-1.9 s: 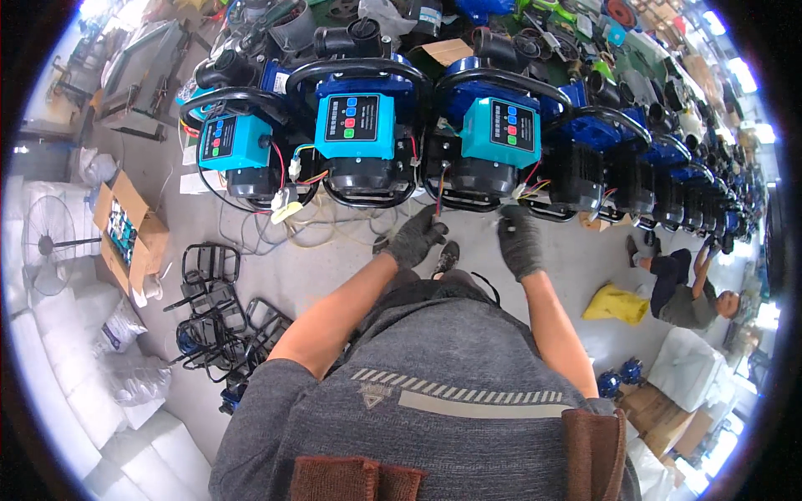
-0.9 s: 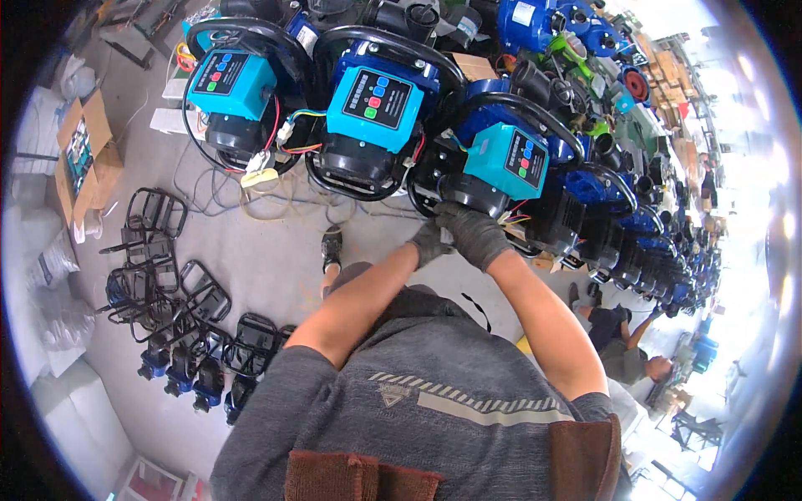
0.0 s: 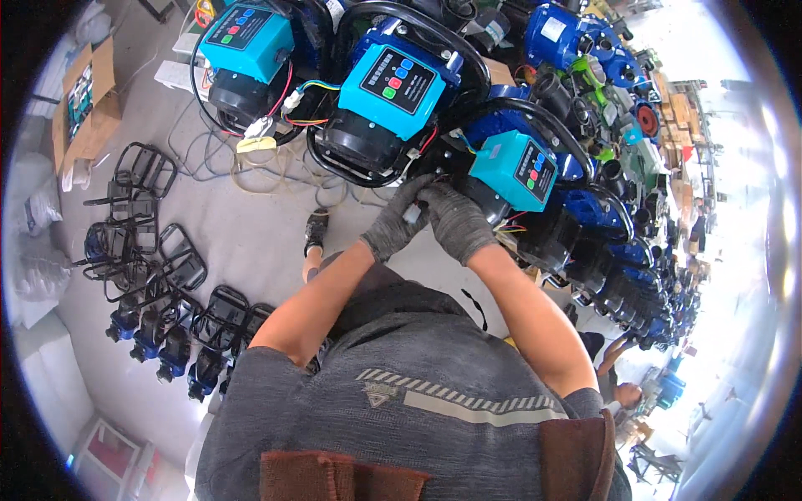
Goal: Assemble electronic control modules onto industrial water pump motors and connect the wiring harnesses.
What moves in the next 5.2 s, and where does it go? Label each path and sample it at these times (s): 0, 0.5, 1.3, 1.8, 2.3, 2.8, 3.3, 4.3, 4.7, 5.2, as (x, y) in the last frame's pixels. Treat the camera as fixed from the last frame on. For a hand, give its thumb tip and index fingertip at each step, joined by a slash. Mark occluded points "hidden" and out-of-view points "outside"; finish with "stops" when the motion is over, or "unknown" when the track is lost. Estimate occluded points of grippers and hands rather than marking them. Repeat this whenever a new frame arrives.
white motor wire connector with red and orange leads: (411, 214) (428, 194) (418, 184) (424, 173) (433, 174) (424, 168) (426, 172) (440, 185) (435, 175) (438, 176)
white control module connector with yellow and blue leads: (456, 133) (449, 149) (435, 180) (439, 161) (446, 157) (438, 163) (437, 165) (440, 181) (442, 170) (445, 172)
left hand: (429, 211)/(425, 178) (438, 196)/(438, 160) (437, 189)/(436, 175) (444, 177)/(440, 155) (436, 185)/(444, 160) (427, 180)/(432, 163) (428, 185)/(430, 168) (439, 196)/(439, 184) (433, 185)/(434, 171) (425, 171)/(439, 197)
right hand: (433, 211)/(421, 195) (468, 157)/(465, 157) (451, 181)/(438, 170) (453, 168)/(441, 156) (457, 167)/(445, 154) (453, 164)/(458, 168) (448, 167)/(445, 157) (457, 179)/(445, 173) (462, 171)/(447, 160) (463, 175)/(450, 163)

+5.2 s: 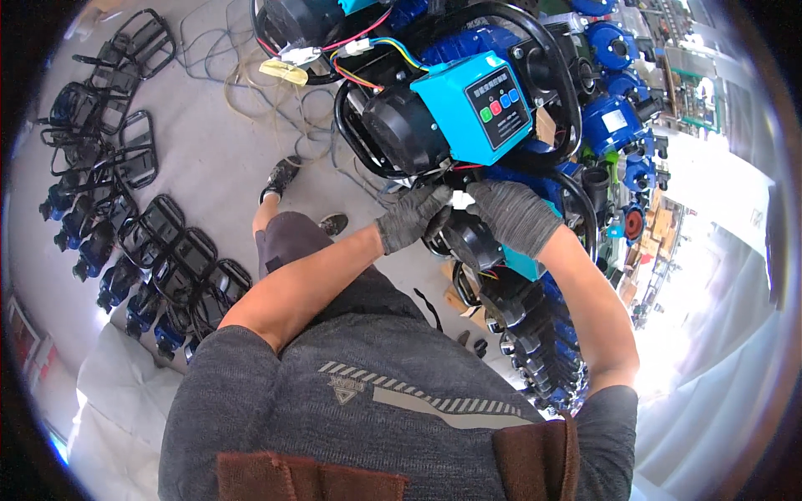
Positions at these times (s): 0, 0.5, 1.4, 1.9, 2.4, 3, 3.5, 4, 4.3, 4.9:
white motor wire connector with red and orange leads: (454, 199) (453, 198) (406, 171) (424, 174) (438, 184) stops
white control module connector with yellow and blue leads: (462, 199) (460, 198) (417, 168) (438, 174) (449, 185) stops
left hand: (447, 191)/(444, 219) (448, 186)/(451, 204) (420, 177)/(411, 155) (430, 181)/(431, 146) (576, 235)/(577, 204) (567, 227)/(572, 195) (565, 229)/(567, 195) (567, 231)/(571, 199) (531, 205)/(560, 197) (177, 204)/(176, 204)
right hand: (480, 213)/(472, 194) (474, 210)/(472, 196) (429, 335)/(430, 328) (430, 336)/(433, 329) (447, 286)/(441, 277) (439, 243)/(440, 235) (452, 257)/(448, 249) (406, 313)/(403, 310) (345, 349)/(348, 346) (370, 322)/(369, 321)

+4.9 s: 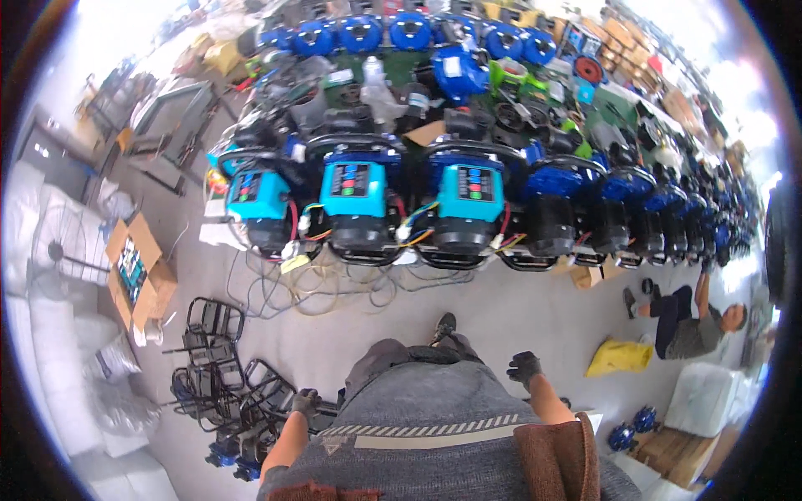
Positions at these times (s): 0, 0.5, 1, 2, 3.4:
left hand: (315, 387)/(314, 388) (309, 422)/(312, 422) (311, 434)/(306, 432) (239, 354)/(241, 353) (238, 358)/(243, 360)
right hand: (511, 357)/(511, 358) (464, 332)/(465, 331) (440, 332)/(439, 325) (399, 349)/(398, 349) (381, 296)/(379, 293)

